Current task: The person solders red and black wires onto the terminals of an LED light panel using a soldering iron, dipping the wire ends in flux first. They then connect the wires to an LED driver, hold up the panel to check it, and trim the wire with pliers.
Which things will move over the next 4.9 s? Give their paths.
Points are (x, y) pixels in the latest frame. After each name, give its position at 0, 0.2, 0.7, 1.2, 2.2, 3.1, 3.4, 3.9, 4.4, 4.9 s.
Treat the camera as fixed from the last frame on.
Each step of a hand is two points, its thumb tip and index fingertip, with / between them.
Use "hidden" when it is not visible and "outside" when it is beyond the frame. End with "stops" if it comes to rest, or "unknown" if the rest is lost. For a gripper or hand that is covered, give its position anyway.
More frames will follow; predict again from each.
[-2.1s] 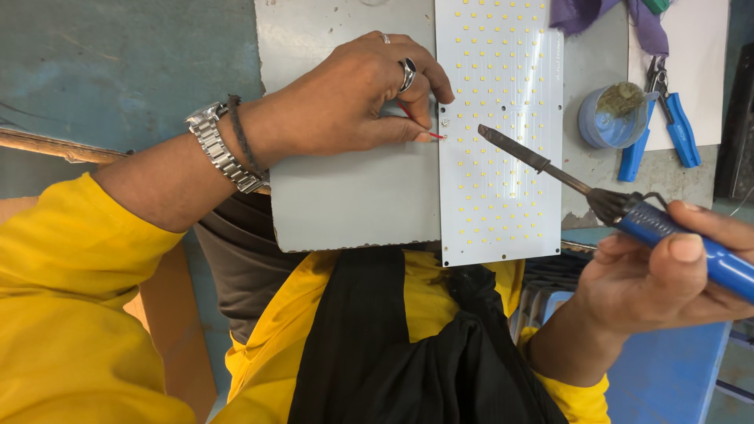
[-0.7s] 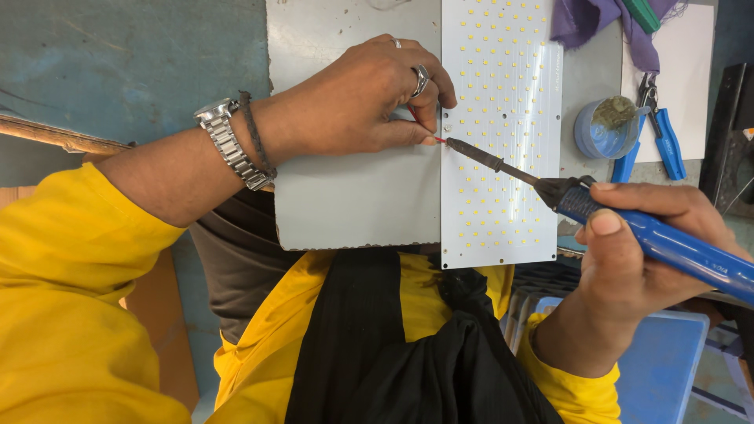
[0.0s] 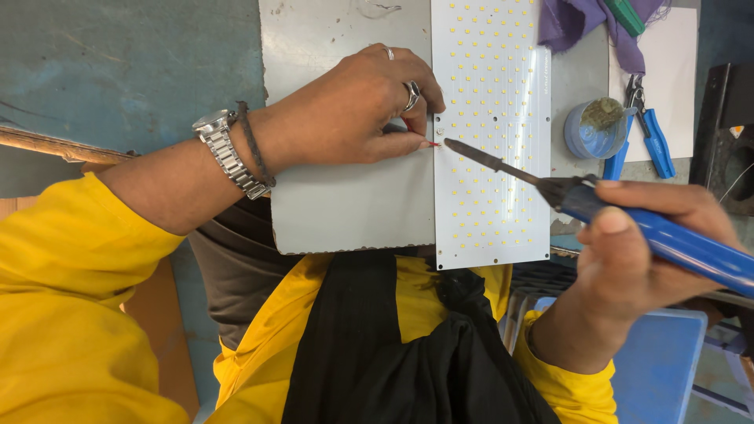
blue soldering iron: (595, 206) (602, 203) (601, 195) (599, 195) (600, 200) (622, 218) (661, 262) (696, 297) (687, 292) (527, 181)
short red wire: (431, 144) (430, 144) (432, 144) (431, 145) (434, 144) (382, 142) (358, 130) (306, 95) (306, 87) (336, 104)
left hand: (419, 146)/(405, 144) (419, 145)/(404, 144) (423, 140)/(406, 139) (420, 140)/(407, 137) (423, 139)/(414, 131) (372, 145)/(366, 134) (349, 133)/(350, 120) (303, 102)/(310, 78) (303, 72)/(297, 66) (341, 78)/(341, 79)
right hand: (620, 205)/(632, 200) (635, 198)/(646, 191) (609, 181)/(622, 175) (606, 181)/(622, 177) (606, 184)/(610, 177) (646, 245)/(662, 215) (669, 288)/(686, 257) (698, 321)/(722, 292) (678, 319)/(710, 292) (473, 221)/(503, 197)

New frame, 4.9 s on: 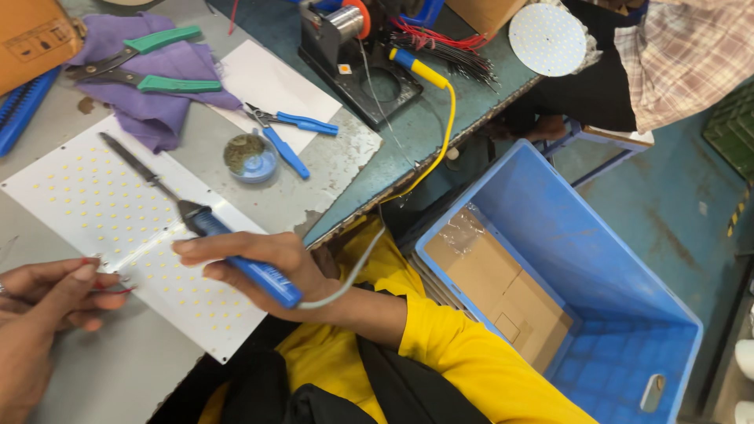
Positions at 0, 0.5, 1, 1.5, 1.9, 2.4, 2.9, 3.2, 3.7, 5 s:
blue soldering iron: (206, 224) (158, 221) (190, 222) (166, 192) (166, 191) (162, 192) (166, 194) (171, 200) (217, 182) (194, 167)
short red wire: (104, 289) (117, 288) (127, 272) (131, 268) (128, 269) (133, 265) (127, 263) (130, 263) (129, 263) (121, 270)
white LED panel: (141, 230) (136, 227) (131, 222) (146, 214) (150, 213) (155, 211) (163, 208) (168, 209) (173, 213) (173, 213)
left hand: (81, 273)/(91, 269) (96, 269)/(102, 264) (105, 264)/(104, 253) (105, 252)/(102, 249) (106, 249)/(96, 253) (103, 248)/(92, 253) (99, 241)/(84, 247) (106, 242)/(96, 239) (103, 230)/(92, 245) (100, 246)/(90, 244)
right hand: (208, 278)/(196, 249) (170, 315)/(141, 246) (186, 289)/(161, 223) (187, 284)/(155, 211) (188, 284)/(158, 209) (188, 281)/(154, 211) (192, 278)/(157, 214) (200, 275)/(164, 222) (243, 226)/(229, 184) (175, 159)/(203, 151)

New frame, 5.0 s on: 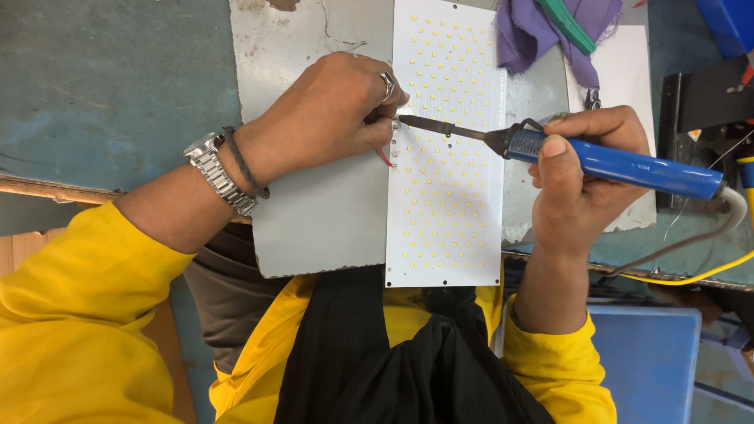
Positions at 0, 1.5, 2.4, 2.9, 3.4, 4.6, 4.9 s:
blue soldering iron: (548, 150) (572, 136) (569, 141) (566, 136) (562, 132) (569, 130) (574, 131)
right hand: (554, 136)/(562, 140) (577, 119)/(585, 122) (561, 121)/(572, 123) (559, 120)/(568, 121) (554, 115)/(564, 119) (569, 110)/(576, 115) (574, 111)/(580, 117)

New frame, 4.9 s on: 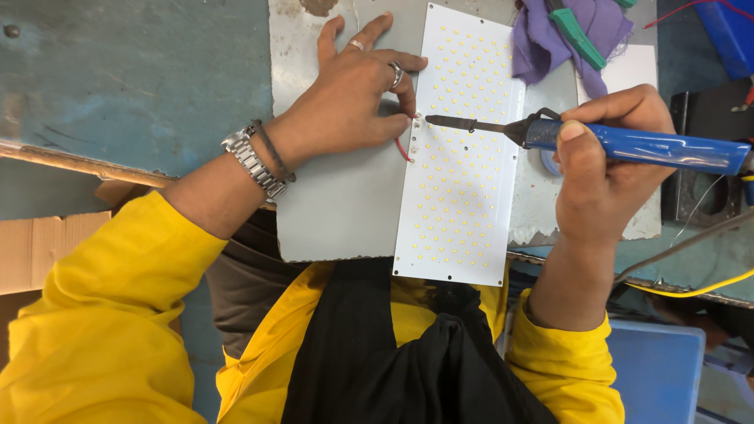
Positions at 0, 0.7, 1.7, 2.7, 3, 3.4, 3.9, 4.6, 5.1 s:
blue soldering iron: (574, 138) (562, 127) (560, 129) (569, 131) (574, 131) (559, 130) (580, 138) outside outside
short red wire: (397, 141) (402, 144) (399, 143) (399, 143) (399, 142) (400, 143) (399, 143) (364, 143) (355, 131)
left hand: (401, 123)/(400, 123) (406, 116)/(399, 122) (406, 120)/(395, 125) (406, 121)/(398, 124) (406, 121)/(397, 124) (407, 122)/(400, 124) (408, 122)/(399, 123) (374, 132)/(372, 120) (370, 128)/(374, 106)
right hand: (574, 120)/(579, 126) (571, 110)/(577, 116) (570, 112)/(576, 117) (586, 113)/(592, 120) (595, 114)/(595, 122) (565, 116)/(574, 123) (608, 122)/(606, 130) outside outside

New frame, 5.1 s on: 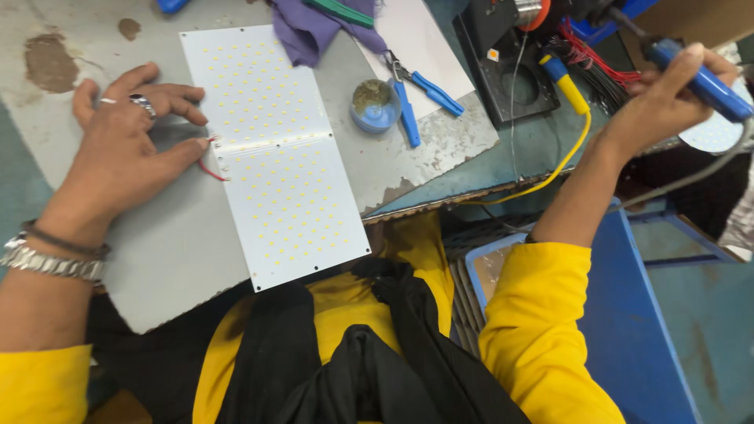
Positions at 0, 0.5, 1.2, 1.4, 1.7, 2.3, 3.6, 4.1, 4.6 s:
short red wire: (199, 161) (140, 79) stops
blue utility knife: (172, 4) (172, 4) (172, 4) (172, 4) (172, 4) outside outside outside outside
left hand: (204, 152)/(197, 130) (214, 138)/(215, 114) outside outside outside outside outside (37, 148)/outside (72, 155)/outside
right hand: (703, 43)/(693, 51) (603, 28)/(593, 23) (544, 114)/(530, 115) (482, 79)/(466, 85) (277, 99)/(260, 70) outside outside outside outside

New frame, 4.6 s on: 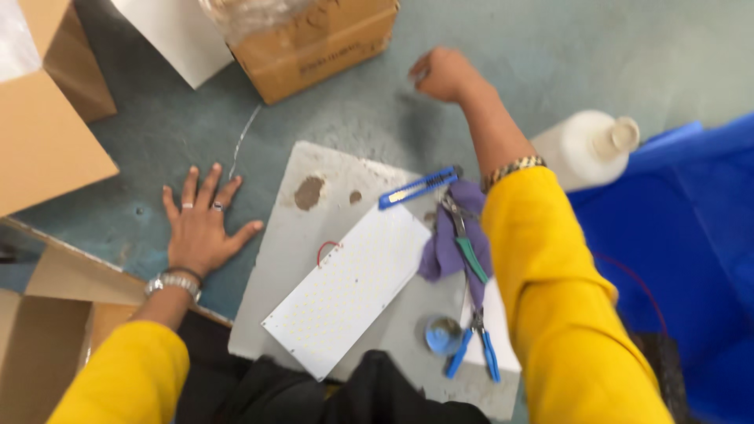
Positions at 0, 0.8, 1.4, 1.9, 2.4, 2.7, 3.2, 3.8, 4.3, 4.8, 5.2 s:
white LED panel: (350, 284) (350, 284) (350, 284) (350, 284) (349, 272) (349, 282) (327, 305) (334, 302) (356, 301) (351, 308) (360, 297)
grey LED driver with cables: hidden outside outside (413, 106) (328, 134) (238, 202) (238, 196) (239, 203) (227, 220) (207, 240) (204, 242)
left hand: (261, 226)/(238, 180) (266, 241)/(240, 195) (267, 222)/(241, 178) (261, 220)/(237, 180) (348, 359)/(359, 315) (344, 305)/(349, 283) (337, 206)/(339, 179) (287, 229)/(307, 216) (299, 272)/(316, 262) (307, 323)/(310, 317) (306, 323)/(303, 317)
right hand: (410, 87)/(401, 72) outside outside/(478, 18) (381, 103)/(371, 113) (254, 139)/(251, 145) (81, 307)/(107, 286) (307, 392)/(302, 375) (304, 350)/(309, 315) (340, 372)/(341, 359) (372, 370)/(375, 364) (366, 390)/(382, 370)

